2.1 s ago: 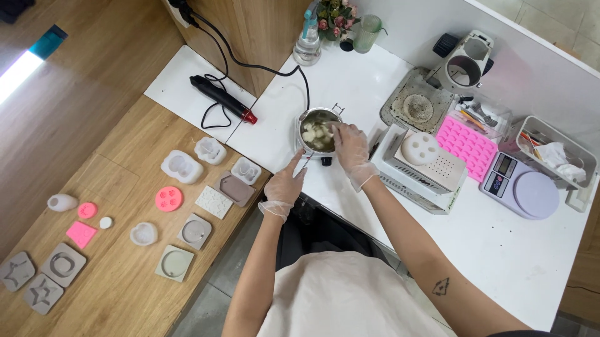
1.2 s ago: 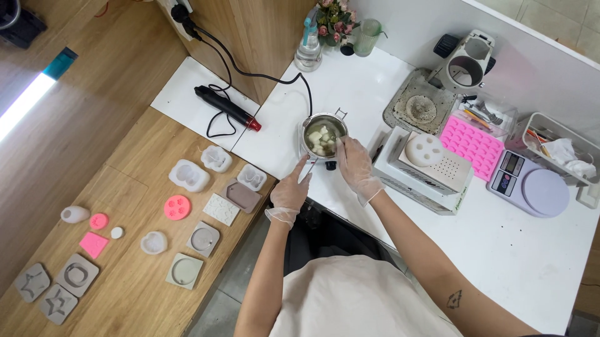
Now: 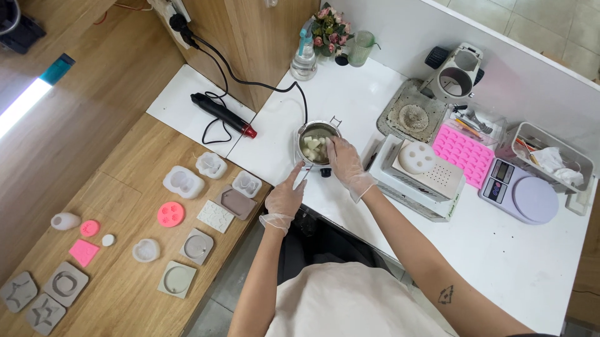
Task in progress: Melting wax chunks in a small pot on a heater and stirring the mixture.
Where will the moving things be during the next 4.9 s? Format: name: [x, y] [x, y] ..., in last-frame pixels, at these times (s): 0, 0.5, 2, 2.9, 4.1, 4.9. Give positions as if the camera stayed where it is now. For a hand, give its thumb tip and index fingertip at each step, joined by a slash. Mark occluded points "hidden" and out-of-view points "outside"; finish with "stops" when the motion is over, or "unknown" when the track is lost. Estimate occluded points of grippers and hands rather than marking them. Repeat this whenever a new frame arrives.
right hand: [328, 140]/[331, 144] [327, 141]/[330, 144] [330, 139]/[332, 139] [341, 137]/[339, 143] [331, 135]/[335, 140] [340, 127]/[338, 134]

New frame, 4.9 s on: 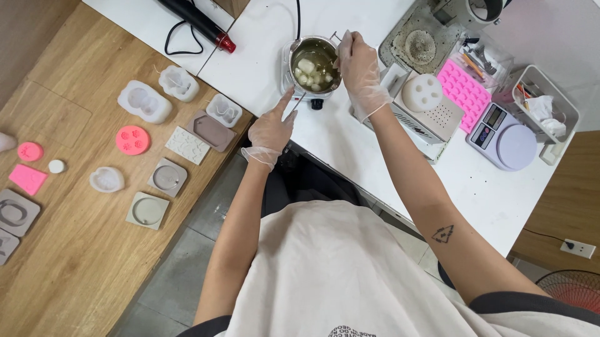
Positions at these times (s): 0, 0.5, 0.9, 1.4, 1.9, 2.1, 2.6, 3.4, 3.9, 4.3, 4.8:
small metal stirring spoon: [336, 64] [334, 64] [326, 63] [320, 69] [321, 66] [323, 65] [319, 65] [317, 61] stops
right hand: [345, 36]/[340, 47] [340, 36]/[339, 44] [327, 49]/[329, 54] [322, 52]/[327, 56] [324, 49]/[327, 51] [326, 48]/[329, 51] [322, 49]/[325, 52] [321, 54]/[324, 58] [323, 53]/[324, 54] [324, 49]/[325, 52] [331, 63]/[328, 55]

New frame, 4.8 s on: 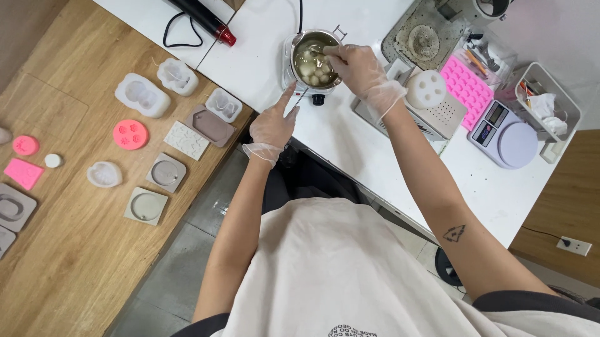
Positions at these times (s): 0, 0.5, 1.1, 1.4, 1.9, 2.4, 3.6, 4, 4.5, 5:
small metal stirring spoon: [320, 52] [323, 55] [319, 66] [319, 65] [320, 62] [319, 64] stops
right hand: [331, 58]/[328, 50] [328, 59]/[335, 58] [332, 63]/[334, 64] [332, 60]/[335, 61] [331, 61]/[337, 58] [332, 60]/[338, 59] [332, 56]/[331, 53] [330, 57]/[332, 55] [329, 66]/[335, 61] [333, 70]/[338, 67]

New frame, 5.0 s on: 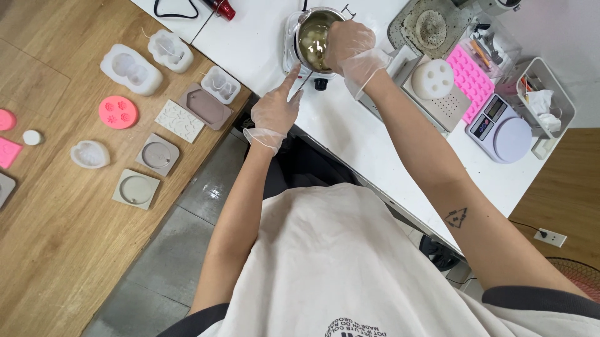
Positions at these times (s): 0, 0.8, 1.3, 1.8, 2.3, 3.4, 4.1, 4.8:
small metal stirring spoon: [322, 50] [329, 60] [331, 55] [327, 45] [321, 62] [323, 62] [329, 68] [340, 66]
right hand: [338, 54]/[343, 51] [342, 56]/[350, 60] [342, 59]/[343, 55] [339, 48]/[339, 45] [329, 66]/[330, 62] [333, 63]/[330, 57] [339, 64]/[336, 64] [346, 68]/[345, 66]

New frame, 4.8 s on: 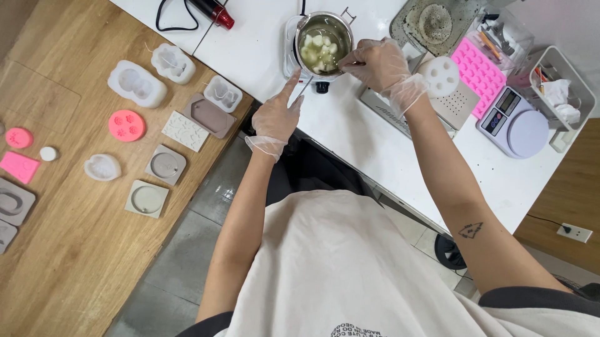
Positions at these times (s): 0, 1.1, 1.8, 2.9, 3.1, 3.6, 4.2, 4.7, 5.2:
small metal stirring spoon: [341, 65] [332, 66] [336, 60] [332, 55] [326, 51] [335, 47] [341, 50] [339, 56] [337, 45]
right hand: [348, 67]/[346, 64] [343, 70]/[342, 66] [347, 64]/[345, 60] [341, 58]/[342, 55] [334, 54]/[333, 51] [342, 51]/[342, 50] [352, 53]/[347, 48] [351, 57]/[347, 54] [347, 47]/[345, 44]

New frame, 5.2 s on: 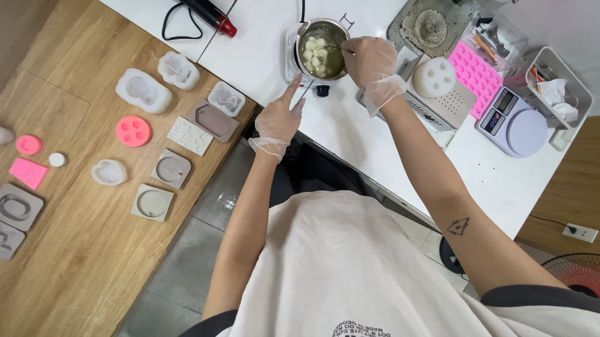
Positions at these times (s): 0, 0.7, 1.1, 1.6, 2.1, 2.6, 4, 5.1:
small metal stirring spoon: [339, 49] [341, 59] [340, 52] [331, 44] [331, 47] [331, 52] [324, 56] [334, 48]
right hand: [349, 51]/[347, 48] [347, 60]/[344, 53] [349, 53]/[346, 48] [341, 44]/[340, 40] [339, 49]/[339, 45] [339, 52]/[337, 48] [334, 61]/[333, 55] [340, 47]/[337, 39]

